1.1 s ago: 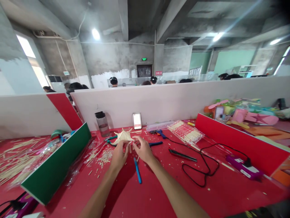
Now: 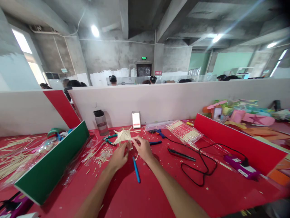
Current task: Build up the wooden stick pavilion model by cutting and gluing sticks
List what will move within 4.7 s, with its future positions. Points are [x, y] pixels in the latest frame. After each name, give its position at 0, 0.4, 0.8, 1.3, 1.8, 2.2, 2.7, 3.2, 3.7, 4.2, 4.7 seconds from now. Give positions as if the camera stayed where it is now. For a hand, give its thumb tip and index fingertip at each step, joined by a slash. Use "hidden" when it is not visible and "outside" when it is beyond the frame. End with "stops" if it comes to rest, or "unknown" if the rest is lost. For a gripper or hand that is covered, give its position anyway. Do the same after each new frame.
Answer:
dark blue cutting pliers: [154, 144] [154, 144] [154, 144] [154, 144] [146, 147] [147, 147] [144, 155] [139, 153] [138, 152] stops
left hand: [127, 152]/[130, 150] [130, 146]/[130, 148] [131, 145]/[130, 147] [132, 147]/[132, 152] [132, 146]/[132, 151] [132, 146]/[132, 151] [131, 145]/[131, 151] stops
right hand: [134, 141]/[131, 140] [138, 140]/[136, 135] [132, 144]/[131, 146] [134, 146]/[132, 145] [142, 157]/[146, 141] [147, 154]/[148, 142] [143, 155]/[141, 158] [139, 154]/[136, 155] [138, 154]/[135, 154] [137, 154]/[135, 155] [137, 153]/[136, 159]

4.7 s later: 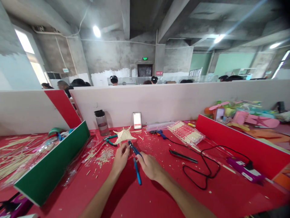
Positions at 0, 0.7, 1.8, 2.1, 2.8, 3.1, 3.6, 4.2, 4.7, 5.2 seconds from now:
dark blue cutting pliers: [137, 153] [138, 148] [147, 149] stops
short wooden stick: [129, 145] [128, 145] [136, 149] [137, 149] [138, 150] [138, 149] [137, 147] [141, 138] [129, 134] [128, 135]
left hand: [130, 147]/[130, 152] [130, 145]/[130, 151] [137, 149]/[136, 154] [137, 149]/[135, 154] [138, 153]/[138, 153] [137, 151]/[138, 151] [136, 150]/[137, 151] [124, 140]/[124, 141] [127, 140]/[127, 140] [127, 140]/[128, 138]
right hand: [138, 154]/[137, 160] [139, 151]/[138, 156] [143, 148]/[142, 144] [138, 150]/[136, 150] [139, 147]/[139, 147] [140, 145]/[140, 146] [139, 146]/[138, 147] [141, 140]/[140, 139] [130, 134]/[128, 135] [127, 135]/[128, 136]

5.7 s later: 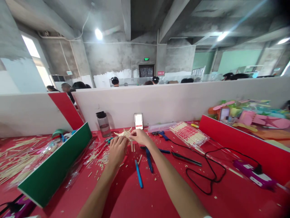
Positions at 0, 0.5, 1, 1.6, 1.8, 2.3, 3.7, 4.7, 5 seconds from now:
short wooden stick: [130, 137] [130, 137] [129, 137] [129, 137] [129, 137] [128, 138] [127, 134] [133, 152] [133, 149]
left hand: [128, 142]/[129, 141] [128, 142]/[130, 140] [127, 141]/[128, 140] [128, 142]/[129, 140] [128, 142]/[129, 140] [128, 142]/[129, 141] [123, 139]/[125, 137] [136, 152]/[135, 153] [135, 151]/[134, 152]
right hand: [129, 137]/[130, 138] [132, 135]/[130, 138] [133, 136]/[127, 136] [134, 136]/[128, 137] [132, 137]/[128, 137] [129, 138]/[128, 138] [129, 136]/[129, 136] [145, 150]/[151, 139] [149, 156]/[151, 148]

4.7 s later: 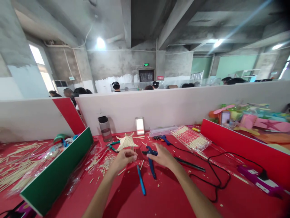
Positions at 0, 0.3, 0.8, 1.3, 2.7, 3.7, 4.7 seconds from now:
dark blue cutting pliers: [151, 155] [151, 155] [152, 170] [149, 169] [145, 168] [146, 169] [143, 168]
short wooden stick: [135, 156] [135, 154] [136, 157] [135, 165] [134, 165] [133, 166] [130, 166]
left hand: [139, 156]/[137, 157] [137, 156]/[136, 157] [138, 159]/[136, 161] [138, 163]/[136, 165] [136, 165]/[136, 166] [136, 165]/[135, 166] [130, 165]/[131, 165]
right hand: [147, 155]/[152, 143] [151, 161]/[153, 153] [156, 175]/[146, 169] [150, 174]/[146, 170] [148, 173]/[147, 172] [147, 173]/[145, 171] [139, 170]/[147, 168]

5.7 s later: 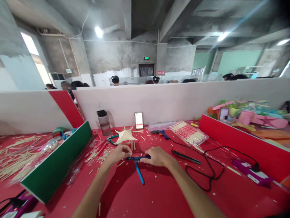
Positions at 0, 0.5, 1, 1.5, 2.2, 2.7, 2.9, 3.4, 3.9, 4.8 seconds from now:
dark blue cutting pliers: [143, 158] [144, 157] [142, 158] [145, 156] [144, 155] [142, 154] [143, 154] [144, 154] [143, 157] [149, 146]
short wooden stick: [130, 156] [129, 156] [128, 156] [130, 155] [129, 154] [128, 153] [129, 153] [129, 152] [130, 150] [134, 151]
left hand: [133, 155]/[131, 156] [131, 156]/[131, 156] [130, 154]/[129, 155] [132, 153]/[130, 154] [132, 151]/[131, 153] [130, 150]/[130, 153] [130, 150]/[130, 152] [130, 149]/[131, 151] [132, 150]/[132, 151] [138, 152]/[135, 154]
right hand: [140, 160]/[147, 159] [139, 160]/[147, 159] [138, 159]/[146, 159] [140, 159]/[148, 157] [140, 158]/[147, 155] [139, 157]/[146, 156] [139, 157]/[146, 155] [139, 156]/[147, 155] [140, 162]/[147, 158] [146, 151]/[151, 143]

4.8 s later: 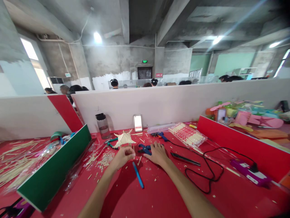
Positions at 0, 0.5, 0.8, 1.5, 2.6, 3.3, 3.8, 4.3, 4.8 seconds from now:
dark blue cutting pliers: [147, 150] [154, 145] stops
short wooden stick: [134, 154] [136, 153] [136, 151] [138, 149] [139, 148] [138, 149] [139, 149] [140, 151] [140, 152]
left hand: [137, 155]/[135, 157] [137, 150]/[135, 153] [136, 149]/[135, 152] [136, 148]/[136, 152] [138, 150]/[139, 150] [138, 150]/[138, 151] [139, 150]/[138, 151] [138, 149]/[138, 151] [139, 151]/[138, 154]
right hand: [145, 154]/[151, 146] [137, 155]/[136, 154] [138, 152]/[137, 152] [141, 149]/[138, 150] [142, 149]/[141, 150] [139, 150]/[140, 149] [141, 148]/[140, 150] [141, 149]/[140, 151] [141, 151]/[142, 153]

